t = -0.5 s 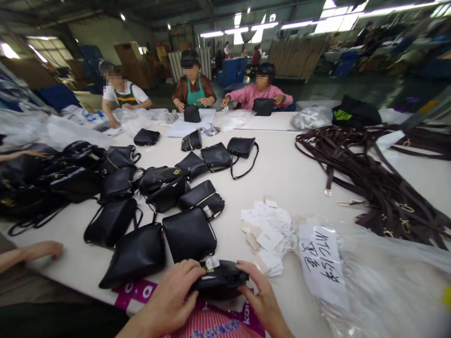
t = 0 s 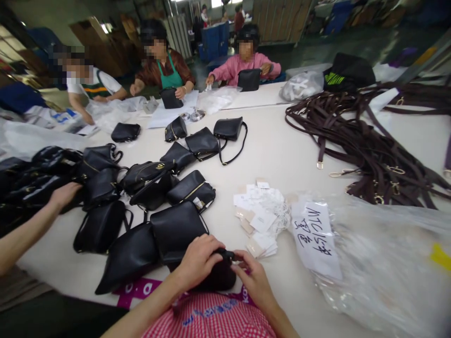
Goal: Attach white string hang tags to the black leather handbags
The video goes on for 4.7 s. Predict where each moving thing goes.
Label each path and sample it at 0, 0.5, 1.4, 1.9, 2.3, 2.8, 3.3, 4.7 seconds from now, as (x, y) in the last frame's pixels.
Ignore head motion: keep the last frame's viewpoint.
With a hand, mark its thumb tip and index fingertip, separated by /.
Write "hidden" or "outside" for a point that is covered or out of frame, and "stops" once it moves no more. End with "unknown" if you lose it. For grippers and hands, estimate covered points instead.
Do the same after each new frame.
white and beige string hang tag: hidden hidden hidden (283, 211) (302, 205) (297, 221) (280, 249) (246, 263)
left hand: (220, 255)/(225, 253) (212, 260)/(218, 256) (214, 266)/(224, 260) (216, 259)/(225, 252) (242, 235)/(252, 228) (246, 237)/(249, 240) (250, 244)/(251, 250) (221, 265)/(223, 257)
right hand: (233, 266)/(229, 258) (229, 271)/(222, 258) (265, 230)/(265, 213) (276, 212)/(274, 215) (301, 202)/(288, 203) (297, 219)/(286, 216) (273, 253)/(261, 248) (249, 262)/(240, 263)

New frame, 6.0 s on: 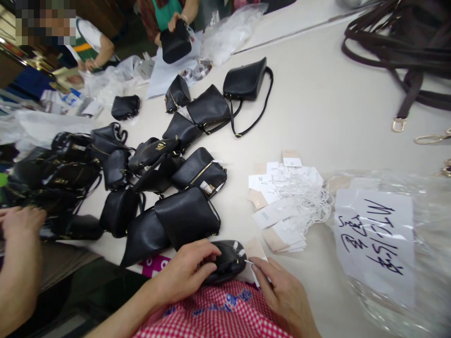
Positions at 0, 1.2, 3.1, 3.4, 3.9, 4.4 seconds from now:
black leather handbag with gold clasp: (217, 263) (218, 261) (210, 259) (210, 257) (208, 253) (209, 250)
white and beige string hang tag: (256, 254) (253, 252) (253, 252) (252, 251) (250, 247) (248, 246)
left hand: (214, 262)/(222, 261) (224, 243)/(234, 247) (231, 272)/(238, 269) (228, 273)/(240, 268) (229, 262)/(240, 265) (234, 258)/(240, 266)
right hand: (256, 270)/(247, 262) (255, 268)/(246, 263) (256, 269)/(247, 267) (255, 268)/(246, 264) (255, 262)/(245, 261) (251, 260)/(244, 263)

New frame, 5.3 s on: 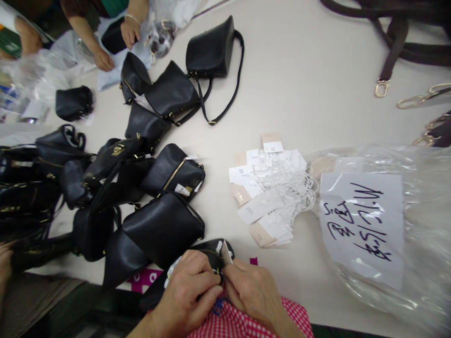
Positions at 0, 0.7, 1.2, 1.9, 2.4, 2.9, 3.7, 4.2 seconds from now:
black leather handbag with gold clasp: (194, 268) (193, 285) (198, 276) (163, 304) stops
white and beige string hang tag: (227, 253) (230, 263) (232, 270) (230, 267) (229, 287) stops
left hand: (215, 280)/(220, 288) (214, 265)/(211, 280) (210, 262)/(215, 268) (215, 273)/(218, 277) (221, 291)/(227, 285) (221, 287)/(225, 285) (220, 285)/(224, 286) (224, 287)/(227, 291)
right hand: (230, 274)/(228, 283) (231, 272)/(222, 272) (231, 286)/(226, 252) (235, 283)/(236, 280) (231, 287)/(236, 289) (233, 282)/(234, 278) (238, 277)/(244, 268) (232, 281)/(235, 279)

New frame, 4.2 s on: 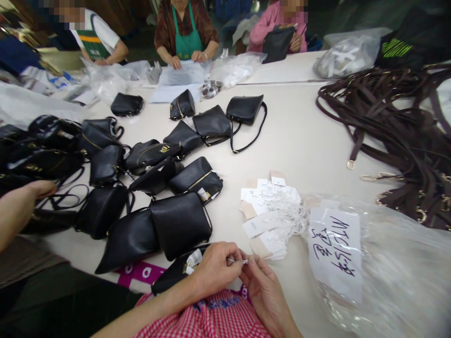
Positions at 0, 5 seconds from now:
black leather handbag with gold clasp: (182, 270) (195, 242)
left hand: (239, 266)/(241, 270) (189, 232)/(202, 212)

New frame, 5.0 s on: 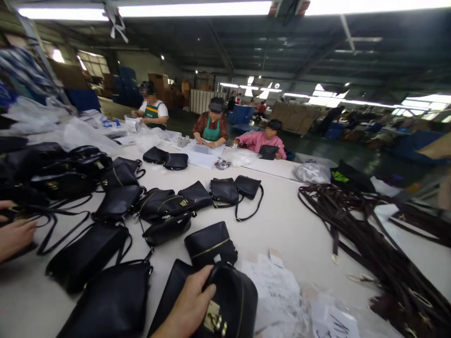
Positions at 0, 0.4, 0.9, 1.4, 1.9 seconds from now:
black leather handbag with gold clasp: (222, 305) outside outside outside outside
left hand: (215, 292)/(225, 273) outside outside (227, 334)/(227, 332) (230, 319)/(228, 315)

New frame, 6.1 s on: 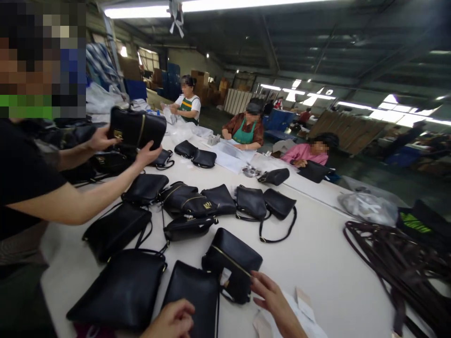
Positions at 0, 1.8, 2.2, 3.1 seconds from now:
black leather handbag with gold zipper and white label: (233, 263) outside outside hidden
right hand: (255, 277)/(251, 274) outside outside outside

